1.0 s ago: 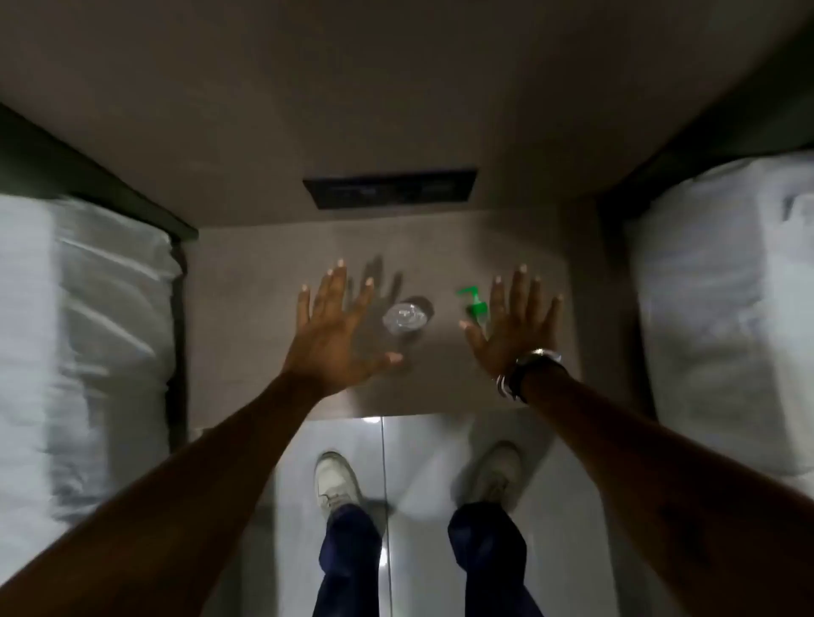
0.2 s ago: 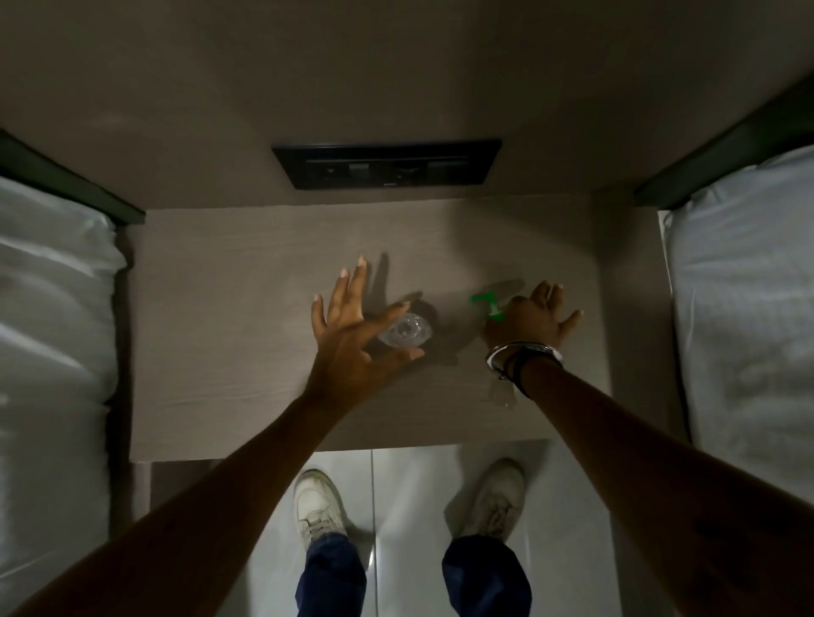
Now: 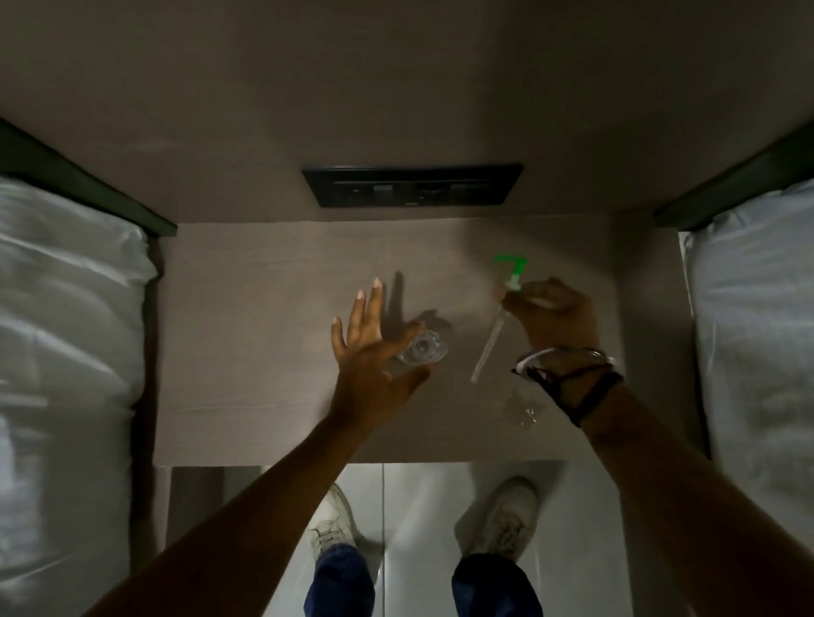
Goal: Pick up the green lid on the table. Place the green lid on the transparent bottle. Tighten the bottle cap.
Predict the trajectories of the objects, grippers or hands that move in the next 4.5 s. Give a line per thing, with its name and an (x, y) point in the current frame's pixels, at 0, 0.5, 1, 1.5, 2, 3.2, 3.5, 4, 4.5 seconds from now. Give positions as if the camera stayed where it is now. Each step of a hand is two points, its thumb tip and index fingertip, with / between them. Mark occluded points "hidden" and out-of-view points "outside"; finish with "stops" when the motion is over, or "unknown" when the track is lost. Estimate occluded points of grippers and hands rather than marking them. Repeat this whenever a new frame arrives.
green pump lid with tube: (513, 272) (476, 271) (423, 348) (425, 339) (433, 340) (427, 337) (429, 336) stops
left hand: (434, 361)/(423, 325) (436, 365)/(421, 323) (433, 360)/(420, 328) (430, 362)/(418, 331) (435, 364)/(420, 335) (437, 360)/(420, 344) (437, 363)/(420, 341) (435, 368)/(419, 338) (444, 364)/(426, 324)
right hand: (499, 287)/(510, 290) (457, 295)/(473, 267) (405, 362)/(440, 313) (394, 372)/(418, 313) (402, 357)/(418, 313) (398, 350)/(430, 325) (414, 354)/(425, 326) (413, 371)/(429, 315) (440, 339)/(407, 322)

